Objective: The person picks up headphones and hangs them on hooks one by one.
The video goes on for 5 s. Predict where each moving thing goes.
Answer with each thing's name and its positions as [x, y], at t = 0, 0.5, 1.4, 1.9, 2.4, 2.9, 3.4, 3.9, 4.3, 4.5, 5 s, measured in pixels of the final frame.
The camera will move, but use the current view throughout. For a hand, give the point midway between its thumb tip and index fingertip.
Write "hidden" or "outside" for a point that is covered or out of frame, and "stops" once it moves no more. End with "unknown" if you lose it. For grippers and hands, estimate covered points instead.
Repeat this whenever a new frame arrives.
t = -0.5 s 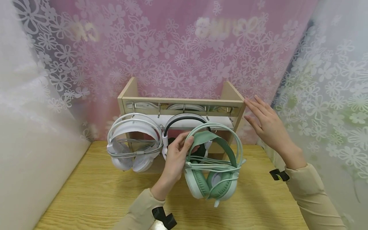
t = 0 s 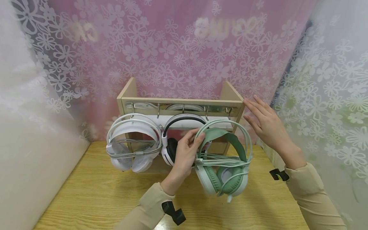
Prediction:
mint green headphones: [223, 159] [232, 155] [229, 152] [228, 150] stops
left hand: [208, 132] [218, 128] [223, 131] [224, 133] [223, 134] [217, 136] [212, 136] [205, 134] [194, 135] [187, 135] [170, 135]
right hand: [247, 110] [247, 110] [247, 109] [247, 109] [247, 109] [247, 109] [247, 109] [247, 109] [246, 111] [246, 112] [249, 120]

